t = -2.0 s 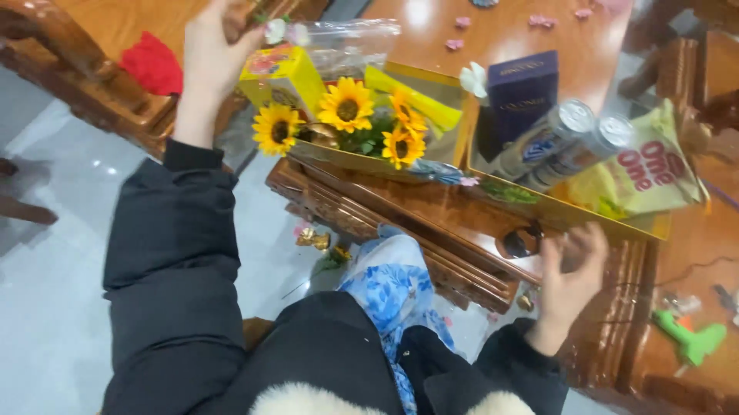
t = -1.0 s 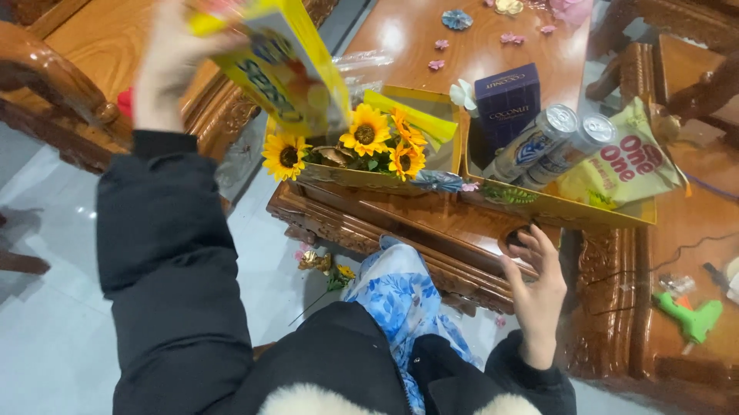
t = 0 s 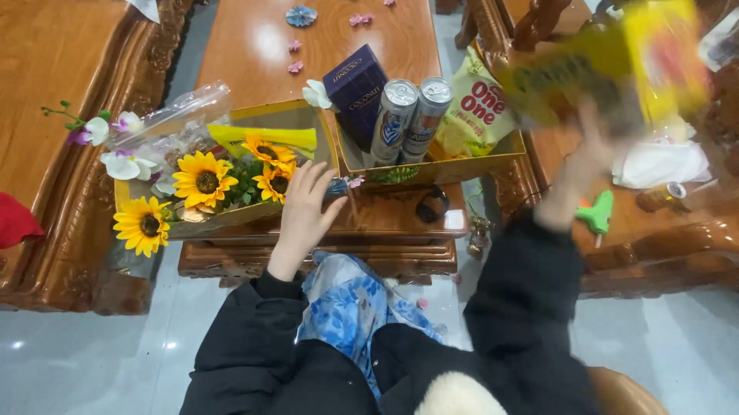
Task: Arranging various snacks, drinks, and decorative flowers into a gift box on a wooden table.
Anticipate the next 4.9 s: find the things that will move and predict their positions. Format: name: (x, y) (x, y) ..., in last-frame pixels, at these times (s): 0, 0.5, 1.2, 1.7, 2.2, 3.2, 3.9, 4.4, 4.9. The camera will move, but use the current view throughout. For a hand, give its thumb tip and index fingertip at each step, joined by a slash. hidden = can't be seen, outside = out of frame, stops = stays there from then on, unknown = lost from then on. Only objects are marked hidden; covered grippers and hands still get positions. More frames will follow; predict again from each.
yellow Custas cake box: (606, 71) (469, 38) (470, 37) (445, 44) (443, 49) (437, 58) (435, 59) (430, 63) (430, 63)
dark blue Coconut box: (356, 95) (356, 95) (367, 96) (372, 83) (368, 90) (360, 103) (344, 94) stops
left hand: (346, 200)/(336, 171) (342, 208)/(337, 180) (355, 111)/(344, 46) (362, 93)/(361, 47) (360, 97)/(352, 60) (357, 106)/(341, 51) (341, 110)/(326, 46) (221, 178)/(188, 151) (221, 170)/(204, 146)
right hand: (549, 113)/(615, 103) (472, 52)/(518, 16) (467, 65)/(531, 7) (440, 77)/(489, 17) (431, 83)/(477, 31) (444, 90)/(484, 28) (448, 103)/(479, 41) (447, 207)/(470, 188) (382, 239)/(385, 224)

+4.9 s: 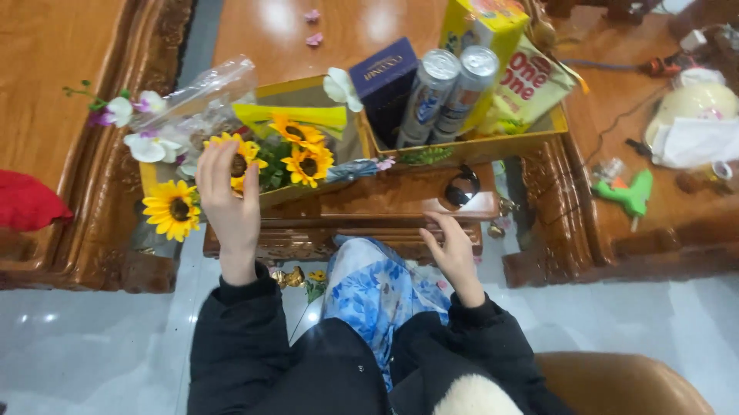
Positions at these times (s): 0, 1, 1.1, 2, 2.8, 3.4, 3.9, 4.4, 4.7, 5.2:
yellow Custas cake box: (483, 35) (483, 35) (483, 35) (483, 35) (557, 106) (540, 93) (510, 105) (497, 112) (486, 100) (486, 100)
yellow-green snack pouch: (291, 119) (301, 80) (296, 97) (524, 229) (733, 202) (656, 69) (543, 41) (527, 59) (527, 62) (515, 71)
tall silver and blue can: (426, 98) (426, 98) (426, 98) (426, 98) (426, 98) (426, 98) (426, 98) (426, 98) (426, 98) (382, 131)
tall silver and blue can: (463, 93) (463, 93) (463, 93) (463, 93) (463, 93) (463, 93) (463, 93) (463, 93) (463, 93) (395, 122)
left hand: (259, 162)/(243, 137) (278, 34)/(271, 43) (282, 36)/(268, 50) (580, 149)/(543, 153) (544, 122)/(584, 95) (537, 92)/(572, 45) (504, 101)/(538, 63) (509, 104)/(527, 54) (450, 77)/(443, 27) (367, 128)/(345, 84)
right hand: (419, 231)/(422, 215) (404, 235)/(404, 216) (406, 234)/(407, 215) (510, 279)/(494, 223) (687, 230)/(689, 203) (595, 95)/(648, 93) (533, 92)/(558, 73) (516, 108)/(546, 83) (521, 125)/(556, 90) (402, 142)/(402, 96)

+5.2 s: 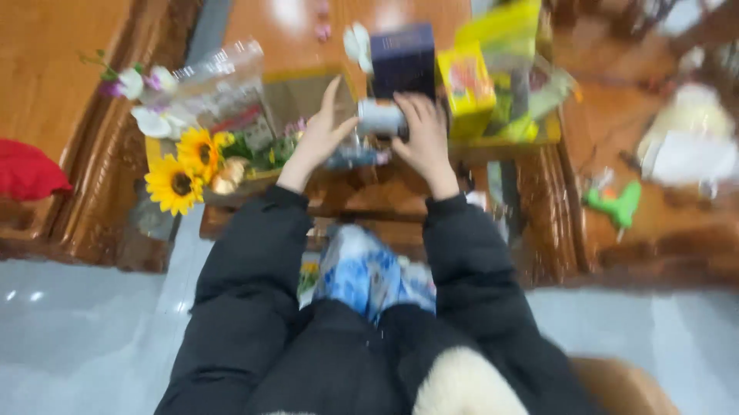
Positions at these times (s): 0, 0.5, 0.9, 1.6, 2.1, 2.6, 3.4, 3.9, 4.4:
tall silver and blue can: (386, 117) (344, 146) (322, 118) (285, 167) (290, 144) (292, 158) (293, 145) stops
tall silver and blue can: (387, 118) (392, 112) (429, 99) (422, 98) (335, 126) (338, 139) stops
round black object: (460, 191) (460, 191) (460, 191) (460, 191) (460, 191) (460, 191) (455, 183) (318, 129) (318, 129)
left hand: (359, 120)/(339, 76) (340, 167)/(347, 135) (334, 137)/(320, 94) (266, 139)/(293, 140) (303, 127)/(286, 104) (306, 138)/(303, 144) (283, 146)/(268, 142) (282, 142)/(267, 133) (274, 134)/(260, 131)
right hand: (392, 136)/(393, 91) (395, 138)/(407, 99) (405, 124)/(441, 87) (396, 121)/(441, 85) (316, 141)/(339, 99) (376, 140)/(379, 123) (442, 195)/(453, 186) (334, 129)/(344, 111) (427, 145)/(441, 134)

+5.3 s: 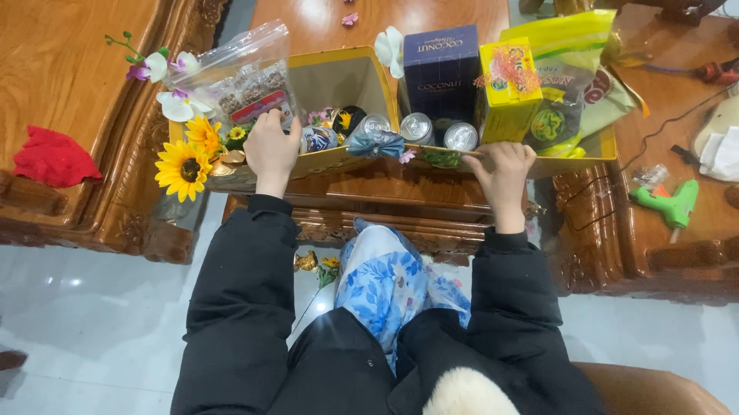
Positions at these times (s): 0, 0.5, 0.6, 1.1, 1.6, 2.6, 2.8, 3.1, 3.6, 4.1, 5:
yellow Custas cake box: (509, 90) (515, 69) (510, 66) (487, 84) stops
tall silver and blue can: (318, 139) (318, 139) (318, 139) (318, 139) (302, 131) (593, 129) (566, 129) (559, 134) (563, 140) stops
tall silver and blue can: (371, 130) (371, 130) (371, 130) (371, 130) (371, 130) (371, 130) (371, 130) (371, 130) (371, 130) (371, 130) (443, 8)
left hand: (295, 121)/(283, 124) (292, 121)/(278, 121) (292, 122)/(278, 121) (296, 121)/(282, 124) (293, 116)/(286, 112) (295, 128)/(283, 128) (295, 129)/(283, 130) (294, 128)/(280, 129) (292, 125)/(283, 127) (348, 125)/(363, 100) (452, 44)/outside
right hand: (461, 157)/(477, 153) (479, 92)/(549, 59) (481, 90)/(542, 54) (378, 132)/(393, 108) (312, 147)/(300, 114) (593, 121)/(644, 117) (575, 118)/(617, 116) (565, 127)/(614, 121) (414, 179)/(418, 173) (399, 179)/(410, 185) (405, 179)/(410, 178)

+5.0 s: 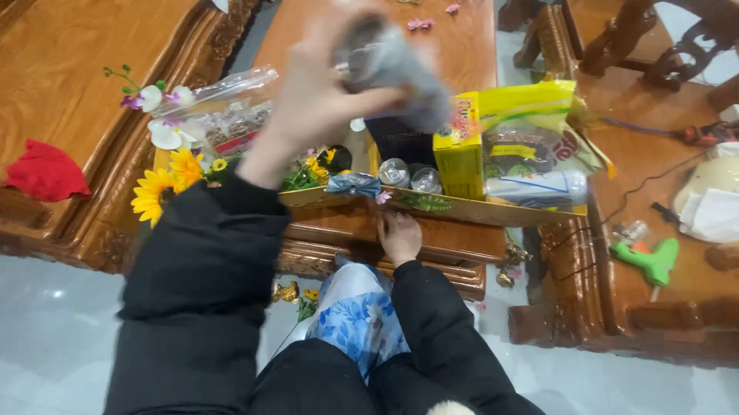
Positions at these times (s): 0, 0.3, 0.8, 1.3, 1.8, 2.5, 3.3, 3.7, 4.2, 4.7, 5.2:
tall silver and blue can: (393, 75) (529, 133) (548, 126) (540, 131) (520, 151) stops
clear zip bag of snacks: (231, 113) (231, 113) (231, 113) (231, 113) (231, 113) (231, 113) (240, 62) (374, 292) (525, 276) (560, 29) (450, 38)
left hand: (403, 105)/(391, 24) (540, 144)/(542, 63) (549, 134)/(557, 97) (528, 153)/(556, 95) (516, 165)/(545, 139) (177, 144)/(168, 116) (191, 34)/(186, 30) (342, 236)/(350, 227) (350, 196)/(361, 185) (318, 207)/(298, 196) (315, 207)/(300, 190)
right hand: (382, 218)/(387, 218) (395, 221)/(399, 216) (423, 220)/(428, 220) (453, 260)/(458, 264) (392, 217)/(399, 225) (374, 220)/(382, 223) (377, 232)/(385, 232) (392, 354)/(428, 255) (517, 286)/(576, 282) (549, 36)/(603, 29) (458, 55)/(466, 19)

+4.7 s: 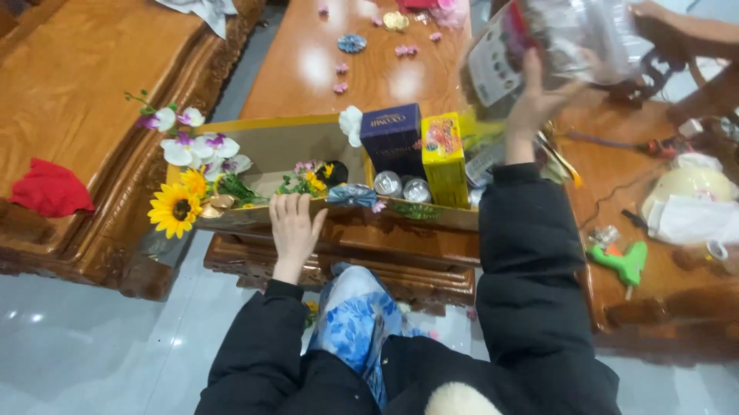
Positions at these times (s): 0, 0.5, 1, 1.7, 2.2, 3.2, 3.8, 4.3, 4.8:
clear zip bag of snacks: (543, 48) (445, 55) (406, 82) stops
artificial sunflower stem: (176, 210) (176, 210) (176, 210) (176, 210) (178, 196) (365, 232) (362, 249) (348, 236) (349, 235)
gold artificial rose: (217, 205) (217, 205) (217, 205) (217, 205) (217, 205) (361, 300) (403, 292) (509, 189) (518, 176)
left hand: (324, 208)/(305, 197) (321, 208)/(307, 191) (325, 208)/(309, 192) (322, 204)/(304, 184) (203, 206)/(173, 188) (355, 254)/(354, 243) (351, 258)/(349, 251) (341, 257)/(337, 251) (343, 257)/(339, 251)
right hand: (534, 54)/(579, 49) (454, 70)/(461, 39) (414, 98)/(422, 66) (492, 176)/(502, 151) (395, 265)/(412, 246) (337, 305)/(355, 260) (401, 294)/(404, 283) (506, 188)/(523, 184) (503, 189)/(538, 171)

